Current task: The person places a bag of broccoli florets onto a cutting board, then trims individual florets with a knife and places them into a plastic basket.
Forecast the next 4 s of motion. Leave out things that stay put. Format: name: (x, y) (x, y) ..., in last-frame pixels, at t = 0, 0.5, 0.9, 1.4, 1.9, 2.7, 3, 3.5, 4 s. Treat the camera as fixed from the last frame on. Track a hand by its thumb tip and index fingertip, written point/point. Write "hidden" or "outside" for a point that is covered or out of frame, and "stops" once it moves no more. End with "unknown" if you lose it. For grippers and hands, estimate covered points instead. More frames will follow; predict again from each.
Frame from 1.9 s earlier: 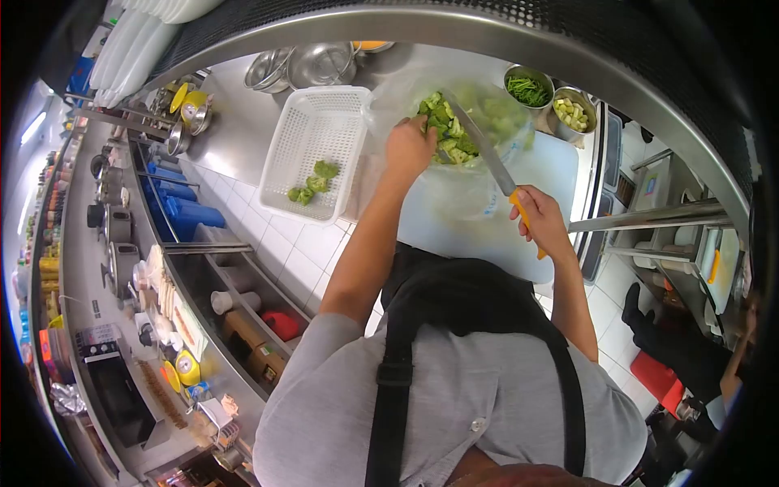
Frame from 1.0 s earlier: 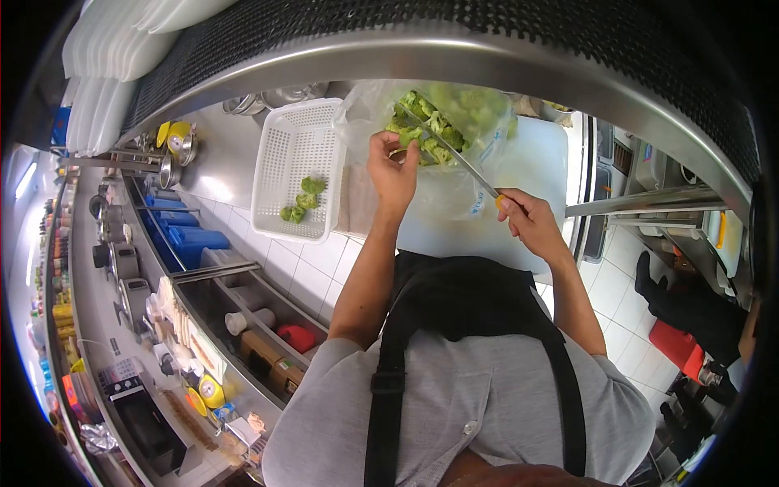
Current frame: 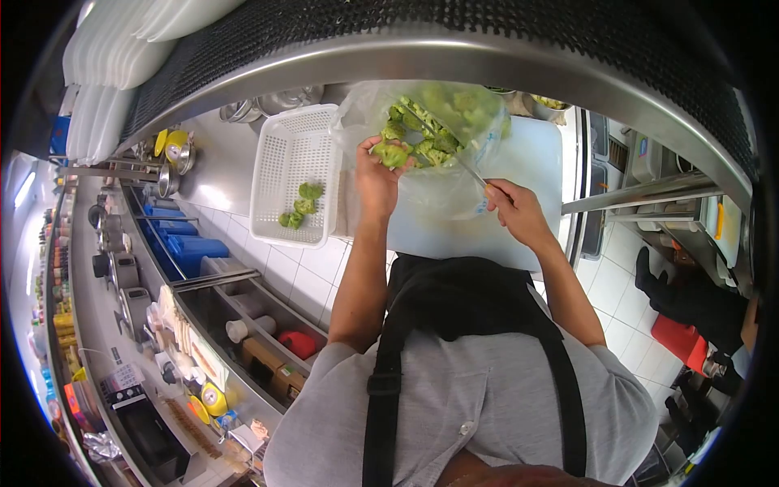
knife with orange handle: (465, 167) (468, 165) (465, 168) (462, 173) (454, 174) (448, 165) (452, 158) (467, 156) (483, 160)
round broccoli floret: (391, 153) (390, 130) (390, 156) (397, 164) (396, 162) (408, 170) (392, 183) hidden hidden
pale broccoli floret: hidden (395, 125) (395, 132) (400, 139) (393, 140) (396, 144) (393, 154) (287, 203) (287, 203)
left hand: (379, 147)/(385, 143) (401, 132)/(382, 118) (382, 135)/(396, 122) (384, 141)/(392, 123) (378, 135)/(382, 128) (394, 148)/(396, 139) (373, 160)/(379, 146) (325, 152)/(323, 147) (423, 142)/(408, 140)
right hand: (491, 189)/(486, 188) (498, 196)/(492, 191) (497, 199)/(489, 194) (494, 205)/(487, 194) (495, 212)/(491, 196) (479, 198)/(476, 184) (478, 187)/(474, 174) (495, 191)/(489, 180) (507, 195)/(501, 185)

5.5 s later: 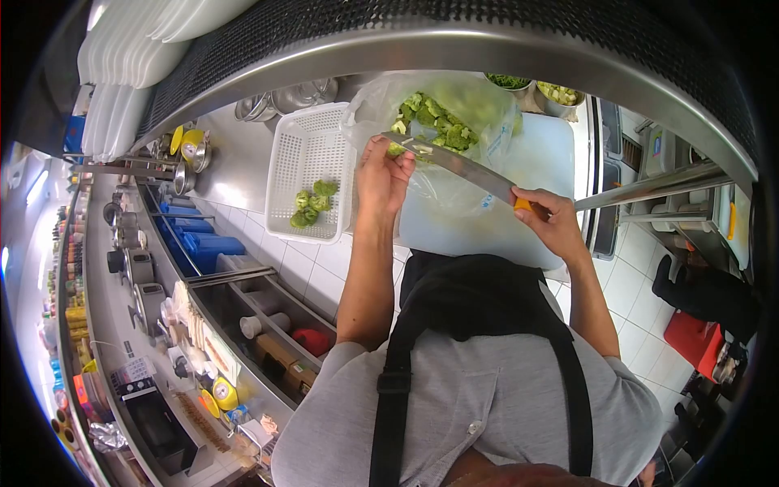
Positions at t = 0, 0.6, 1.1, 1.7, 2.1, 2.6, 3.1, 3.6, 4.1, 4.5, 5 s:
knife with orange handle: (477, 175) (472, 157) (469, 167) (474, 157) (472, 157) (478, 159) (467, 168) (466, 165) (475, 160) (472, 165) (465, 170)
long-stemmed broccoli floret: (397, 146) (406, 156) (403, 154) (311, 190) (322, 167) stops
small broccoli piece: hidden hidden hidden hidden (399, 126) (404, 132) (397, 134) (413, 139) hidden hidden hidden
small broccoli floret: hidden hidden hidden hidden hidden hidden hidden hidden (406, 144) (397, 128) (392, 133)
left hand: (387, 138)/(388, 135) (416, 150)/(415, 148) (418, 150)/(409, 145) (307, 189)/(297, 182) (413, 142)/(410, 136) (397, 133)/(398, 121) (398, 138)/(392, 127) (413, 145)/(408, 135) (403, 148)/(401, 139) (393, 132)/(392, 124) (394, 129)/(391, 134)
right hand: (519, 214)/(516, 190) (509, 196)/(505, 178) (510, 205)/(507, 189) (506, 192)/(502, 181) (504, 192)/(499, 180) (509, 197)/(504, 186) (502, 204)/(498, 191) (496, 196)/(491, 185) (502, 190)/(496, 181) (505, 200)/(500, 190) (503, 207)/(500, 194)

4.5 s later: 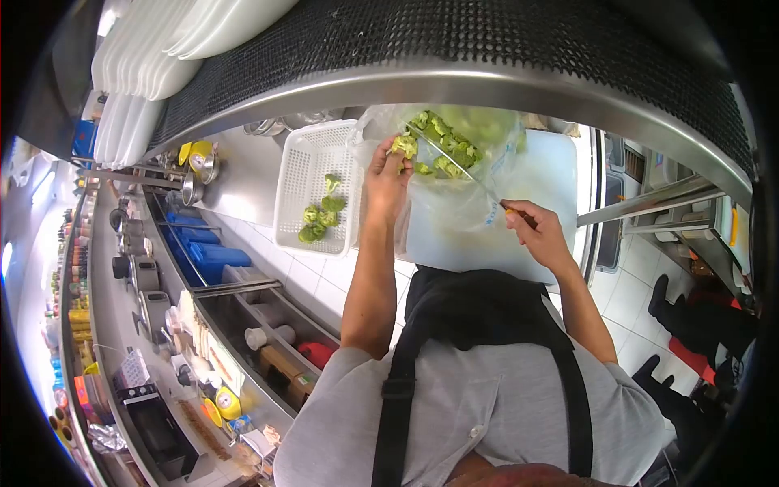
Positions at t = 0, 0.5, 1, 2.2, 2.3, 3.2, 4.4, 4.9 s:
small broccoli floret: (404, 146) (400, 151) (368, 169) (344, 162) stops
left hand: (401, 150)/(399, 142) (401, 148)/(398, 153) (357, 173)/(362, 171) (388, 158)/(390, 140) (386, 159)/(391, 142) (390, 166)/(383, 148) (409, 174)/(390, 157) (390, 169)/(397, 154)
right hand: (509, 217)/(504, 207) (506, 224)/(503, 211) (502, 212)/(499, 201) (504, 221)/(500, 208) (502, 222)/(498, 209) (514, 235)/(508, 215) (512, 228)/(508, 210) (511, 221)/(506, 205)

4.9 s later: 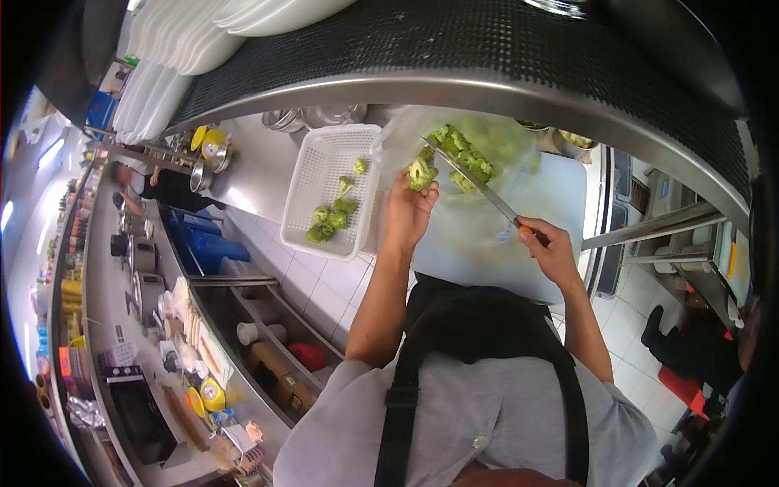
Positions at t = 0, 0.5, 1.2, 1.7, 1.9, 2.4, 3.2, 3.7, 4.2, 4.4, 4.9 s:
large broccoli floret: (420, 174) (412, 179) (415, 186) (328, 188) stops
small broccoli floret: hidden hidden hidden hidden (425, 145) (422, 148) (418, 145) (418, 164) (427, 170) (426, 170) (418, 171)
left hand: (411, 176)/(419, 163) (403, 169)/(418, 167) (399, 178)/(411, 179) (423, 164)/(420, 159) (420, 152)/(415, 151) (426, 154)/(414, 146) (419, 149)/(420, 145) (416, 168)/(416, 159) (433, 174)/(427, 170) (432, 174)/(427, 169) (391, 160)/(398, 157)

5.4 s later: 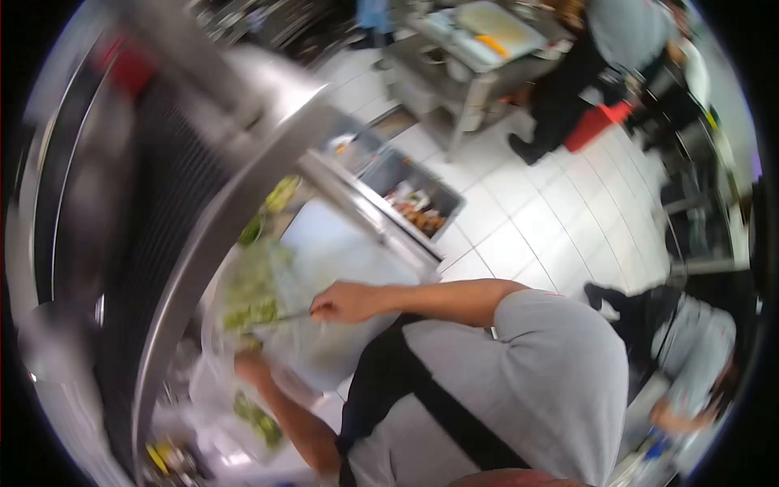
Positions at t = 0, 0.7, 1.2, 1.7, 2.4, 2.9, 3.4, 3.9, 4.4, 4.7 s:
knife with orange handle: (290, 318) (285, 315) (293, 318) (285, 321) (274, 326) (276, 320) (302, 285) (292, 303) (289, 305) (288, 312)
broccoli floret: (250, 345) (244, 338) (248, 343) (248, 339) (254, 351) (237, 381) hidden hidden hidden hidden
slender broccoli floret: hidden hidden hidden hidden hidden hidden hidden (268, 331) (251, 333) (248, 337)
left hand: (254, 347)/(252, 355) (234, 339)/(236, 329) (256, 342)/(244, 333) (248, 344)/(246, 337) (256, 350)/(249, 346) (244, 372)/(226, 366) (263, 328)/(247, 321) (272, 330)/(259, 324) (251, 342)/(239, 335) (248, 345)/(239, 338)
right hand: (319, 317)/(317, 312) (322, 317)/(320, 312) (320, 319)/(317, 314) (318, 319)/(313, 315) (303, 322)/(297, 315) (316, 315)/(299, 304) (353, 287)/(337, 272) (335, 305)/(321, 292) (336, 307)/(324, 299) (336, 312)/(322, 306)

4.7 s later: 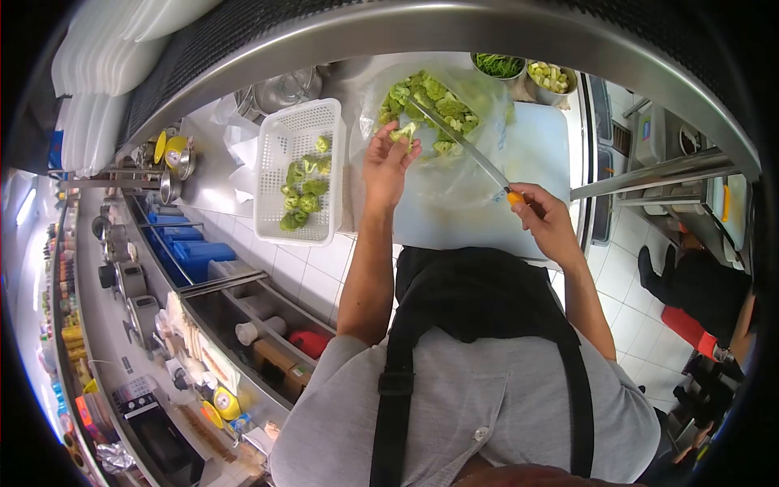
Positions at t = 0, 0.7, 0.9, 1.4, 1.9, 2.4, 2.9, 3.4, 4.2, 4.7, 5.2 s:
knife with orange handle: (481, 159) (474, 168) (477, 157) (475, 174) (472, 165) (482, 158) (486, 162) (480, 166) (480, 172) (484, 156) (477, 177)
slender broccoli floret: (403, 133) (405, 141) (415, 147) (398, 147) (404, 163) (324, 159) stops
pale-stemmed broccoli floret: hidden hidden hidden hidden hidden hidden (418, 127) (420, 141) (396, 128) (411, 139) (399, 142)
left hand: (402, 139)/(397, 125) (411, 142)/(409, 139) (406, 141)/(417, 142) (387, 138)/(403, 143) (389, 156)/(403, 159) (423, 146)/(415, 142) (411, 141)/(406, 129) (412, 141)/(407, 138) (397, 133)/(390, 118) (397, 140)/(411, 132) (389, 139)/(399, 142)

